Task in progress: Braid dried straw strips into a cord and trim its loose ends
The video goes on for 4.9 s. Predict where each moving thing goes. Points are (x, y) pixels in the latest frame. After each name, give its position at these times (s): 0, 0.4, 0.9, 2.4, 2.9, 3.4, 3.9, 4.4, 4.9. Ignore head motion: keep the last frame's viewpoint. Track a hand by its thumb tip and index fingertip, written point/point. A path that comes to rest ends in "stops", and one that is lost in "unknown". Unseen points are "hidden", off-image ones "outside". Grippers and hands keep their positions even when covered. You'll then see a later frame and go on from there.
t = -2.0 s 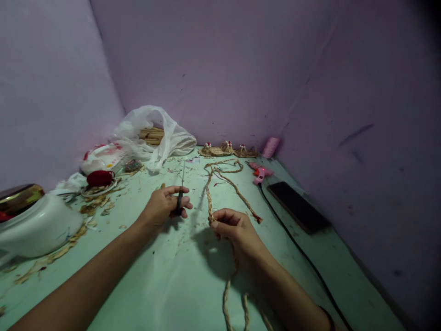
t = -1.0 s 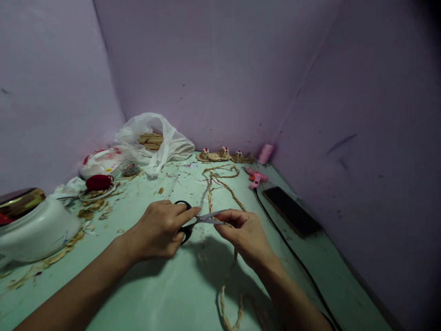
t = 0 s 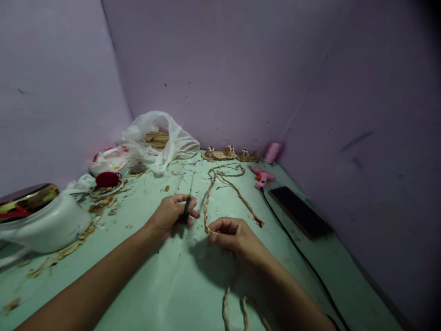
black-handled scissors: (189, 200) (180, 187) (189, 189) (203, 212) (201, 212) (201, 207) (199, 205) (204, 213) (204, 216)
braided straw cord: (206, 223) (200, 229) (203, 214) (222, 205) (221, 206) (222, 203) (220, 205) stops
left hand: (198, 202)/(197, 201) (191, 196)/(186, 185) (203, 201)/(193, 188) (189, 225)/(204, 205) (184, 223)/(204, 212) (190, 221)/(203, 205) (188, 219)/(202, 200) (190, 226)/(205, 204) (186, 228)/(204, 208)
right hand: (210, 239)/(210, 233) (203, 248)/(207, 245) (202, 227)/(204, 220) (224, 213)/(221, 210) (225, 215)/(221, 210) (224, 211)/(222, 205) (222, 214)/(219, 207) (221, 218)/(219, 212) (219, 219)/(217, 215)

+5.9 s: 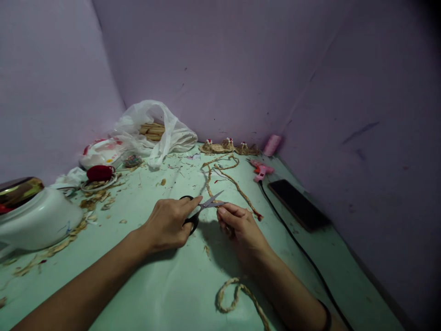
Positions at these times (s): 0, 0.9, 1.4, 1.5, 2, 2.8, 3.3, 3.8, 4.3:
black-handled scissors: (200, 207) (169, 183) (185, 190) (186, 192) (190, 189) (187, 182) (190, 184) (204, 205) (204, 207)
braided straw cord: (213, 199) (216, 201) (213, 202) (213, 202) (200, 216) (203, 216) (202, 215) (224, 196) (215, 200)
left hand: (187, 221)/(204, 200) (167, 195)/(169, 189) (178, 204)/(185, 192) (179, 206)/(186, 193) (197, 189)/(196, 189) (205, 192)/(191, 180) (207, 195)/(196, 185) (190, 218)/(205, 200) (190, 219)/(206, 199)
right hand: (217, 209)/(216, 211) (216, 213)/(215, 208) (214, 211)/(210, 204) (214, 213)/(209, 205) (203, 233)/(196, 229) (202, 240)/(201, 214) (204, 231)/(198, 220) (222, 208)/(222, 200) (217, 213)/(217, 205)

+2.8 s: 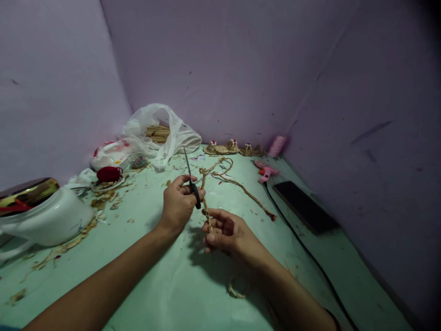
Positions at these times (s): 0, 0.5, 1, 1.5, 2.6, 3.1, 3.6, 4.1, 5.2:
black-handled scissors: (192, 183) (195, 185) (208, 206) (209, 207) (197, 191) (203, 202) (204, 203) (204, 206) (199, 188)
braided straw cord: (207, 216) (207, 216) (228, 197) (219, 200) (220, 202) (219, 198) (214, 198) (211, 200) (208, 216)
left hand: (209, 193)/(196, 181) (212, 196)/(200, 186) (195, 218)/(209, 201) (195, 219)/(211, 200) (190, 205)/(201, 192) (191, 215)/(207, 194) (191, 215)/(208, 194) (188, 214)/(208, 198) (210, 196)/(205, 185)
right hand: (207, 239)/(206, 215) (208, 231)/(202, 220) (226, 209)/(227, 201) (221, 214)/(222, 206) (224, 212)/(222, 205) (226, 212)/(221, 202) (224, 213)/(217, 204) (224, 214)/(217, 210) (210, 231)/(207, 223)

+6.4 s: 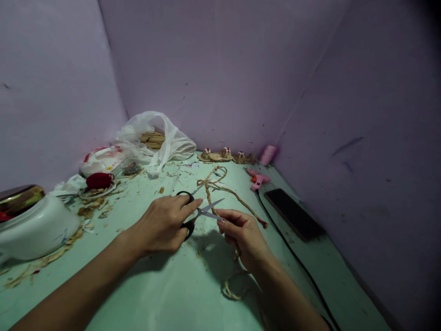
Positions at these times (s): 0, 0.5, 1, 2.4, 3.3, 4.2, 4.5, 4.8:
black-handled scissors: (199, 212) (200, 215) (201, 217) (197, 217) (178, 197) (189, 197) (201, 216) (200, 216)
braided straw cord: (212, 209) (211, 211) (209, 211) (208, 210) (200, 219) (204, 212) (217, 206) (214, 208)
left hand: (181, 224)/(202, 202) (181, 227)/(204, 206) (182, 229)/(204, 211) (178, 229)/(200, 216) (188, 202)/(186, 197) (197, 213)/(194, 200) (187, 229)/(203, 209) (185, 228)/(203, 209)
right hand: (216, 223)/(214, 214) (218, 222)/(213, 217) (216, 224)/(213, 220) (217, 225)/(209, 219) (205, 236)/(199, 225) (202, 225)/(203, 222) (216, 219)/(216, 213) (214, 221)/(212, 214)

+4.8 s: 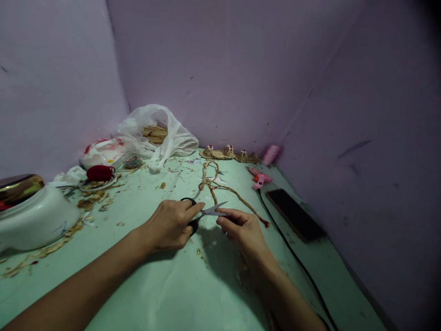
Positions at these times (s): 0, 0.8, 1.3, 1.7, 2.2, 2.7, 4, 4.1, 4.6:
black-handled scissors: (202, 212) (187, 194) (182, 190) (195, 198) (205, 212) (201, 214) (169, 167) (174, 170) (186, 184)
braided straw cord: (216, 205) (208, 218) (195, 224) (200, 222) (218, 205) (212, 207) (196, 217) (200, 214) (199, 215)
left hand: (186, 224)/(204, 206) (198, 204)/(196, 195) (196, 200)/(184, 187) (205, 205)/(193, 195) (193, 227)/(206, 205) (184, 225)/(203, 210) (179, 180)/(177, 169) (182, 182)/(179, 171) (192, 190)/(185, 181)
right hand: (216, 218)/(214, 212) (209, 234)/(209, 230) (196, 245)/(198, 230) (202, 232)/(201, 228) (219, 215)/(218, 211) (217, 221)/(213, 214) (202, 239)/(200, 233) (200, 236)/(198, 230) (204, 228)/(201, 225)

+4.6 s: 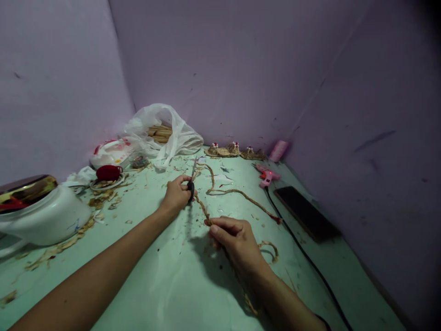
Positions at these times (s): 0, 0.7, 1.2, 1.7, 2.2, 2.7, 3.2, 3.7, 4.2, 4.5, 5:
black-handled scissors: (192, 182) (211, 213) (207, 214) (205, 215) (208, 213) (204, 216) (201, 199) (208, 211) (204, 218) (204, 222) (186, 190)
braided straw cord: (205, 213) (217, 204) (215, 207) (213, 208) (215, 206) (212, 208) (222, 207) (226, 206) (213, 213) (211, 215) (223, 208)
left hand: (197, 189)/(191, 179) (195, 227)/(210, 204) (189, 225)/(209, 206) (185, 226)/(206, 217) (191, 228)/(209, 204) (185, 228)/(208, 210) (200, 217)/(206, 206) (198, 226)/(208, 207) (187, 232)/(201, 217) (186, 234)/(201, 224) (174, 200)/(178, 201)
right hand: (210, 226)/(207, 224) (226, 217)/(221, 211) (223, 220)/(219, 218) (222, 220)/(221, 224) (224, 219)/(220, 215) (222, 223)/(218, 226) (227, 223)/(225, 217) (228, 211)/(226, 208) (223, 222)/(218, 217) (221, 227)/(216, 223) (228, 215)/(228, 212)

